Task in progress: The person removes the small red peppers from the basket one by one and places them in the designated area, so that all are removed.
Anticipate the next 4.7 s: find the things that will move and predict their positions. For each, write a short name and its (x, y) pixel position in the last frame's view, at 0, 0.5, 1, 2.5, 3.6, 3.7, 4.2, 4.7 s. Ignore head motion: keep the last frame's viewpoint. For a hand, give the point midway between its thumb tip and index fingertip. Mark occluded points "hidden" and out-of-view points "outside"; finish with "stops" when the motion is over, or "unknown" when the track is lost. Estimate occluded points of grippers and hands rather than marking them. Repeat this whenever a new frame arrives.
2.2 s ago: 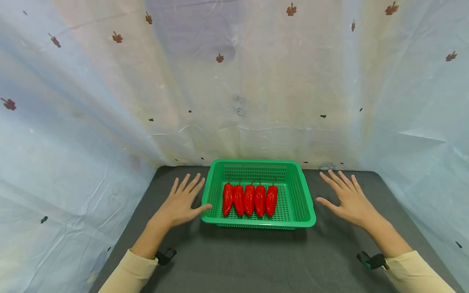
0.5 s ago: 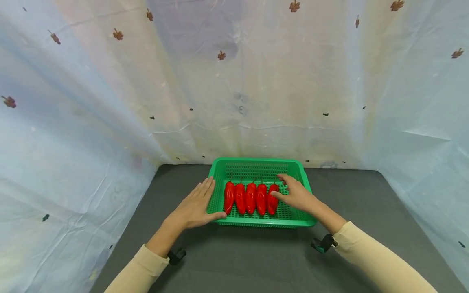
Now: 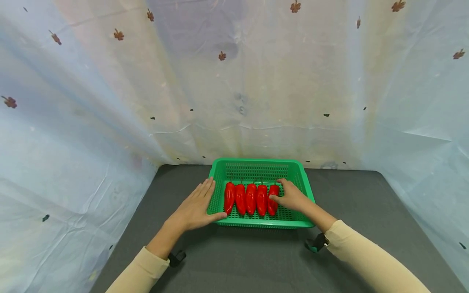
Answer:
small red pepper: (273, 199) (273, 199) (273, 199) (276, 191) (317, 180) (319, 180) (330, 188) (331, 196)
right hand: (271, 189) (271, 192) (271, 193) (271, 184) (315, 172) (319, 172) (329, 183) (330, 193)

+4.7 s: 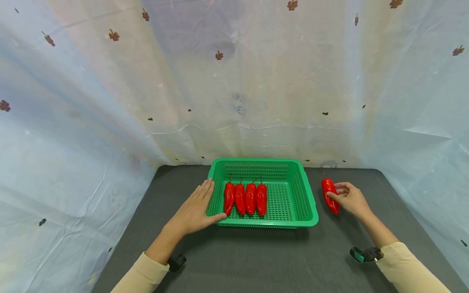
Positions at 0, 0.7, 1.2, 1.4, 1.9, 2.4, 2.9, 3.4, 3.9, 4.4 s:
right hand: (330, 192) (328, 196) (328, 195) (328, 195) (330, 187) (320, 175) (296, 172) (275, 176) (264, 182) (262, 186)

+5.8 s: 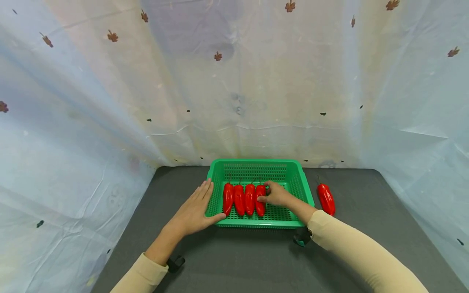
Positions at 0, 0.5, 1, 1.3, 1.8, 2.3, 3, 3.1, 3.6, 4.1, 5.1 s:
small red pepper: (260, 200) (261, 200) (262, 199) (262, 196) (265, 189) (281, 185) (312, 182) (316, 182) (333, 185) (342, 191) (340, 200)
right hand: (258, 193) (258, 194) (258, 191) (258, 187) (262, 179) (279, 174) (312, 170) (316, 170) (334, 174) (340, 181) (338, 192)

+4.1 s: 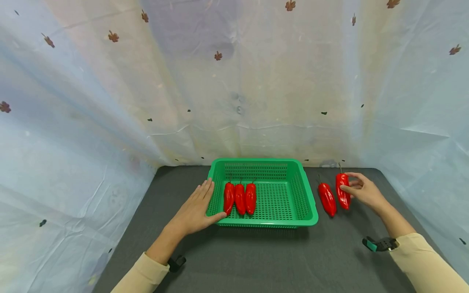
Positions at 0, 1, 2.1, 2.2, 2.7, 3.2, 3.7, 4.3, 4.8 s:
small red pepper: (343, 190) (341, 199) stops
right hand: (341, 181) (339, 191) (342, 185) (341, 182) (325, 171) (301, 168) (279, 170) (261, 177) (252, 182)

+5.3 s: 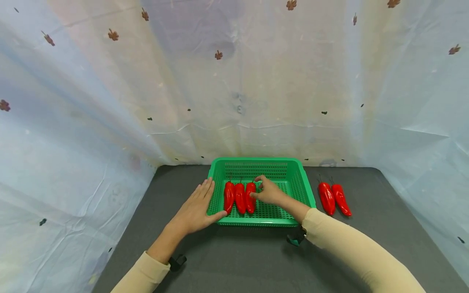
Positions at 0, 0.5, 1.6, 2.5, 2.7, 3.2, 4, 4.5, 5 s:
small red pepper: (251, 199) (251, 199) (252, 199) (252, 193) (253, 190) (264, 182) (288, 178) (306, 177) (328, 176)
right hand: (250, 189) (249, 191) (248, 194) (249, 184) (251, 181) (262, 173) (287, 168) (307, 167) (329, 167)

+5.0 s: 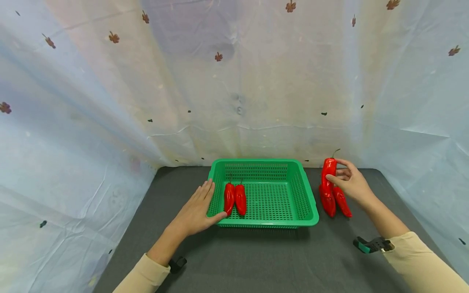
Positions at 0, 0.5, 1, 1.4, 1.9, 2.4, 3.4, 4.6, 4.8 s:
small red pepper: (328, 177) (347, 183) (357, 191) (356, 198) (354, 202) (352, 202) stops
right hand: (329, 168) (349, 174) (359, 181) (356, 190) (352, 193) (352, 194) (352, 180) (303, 166) (293, 167)

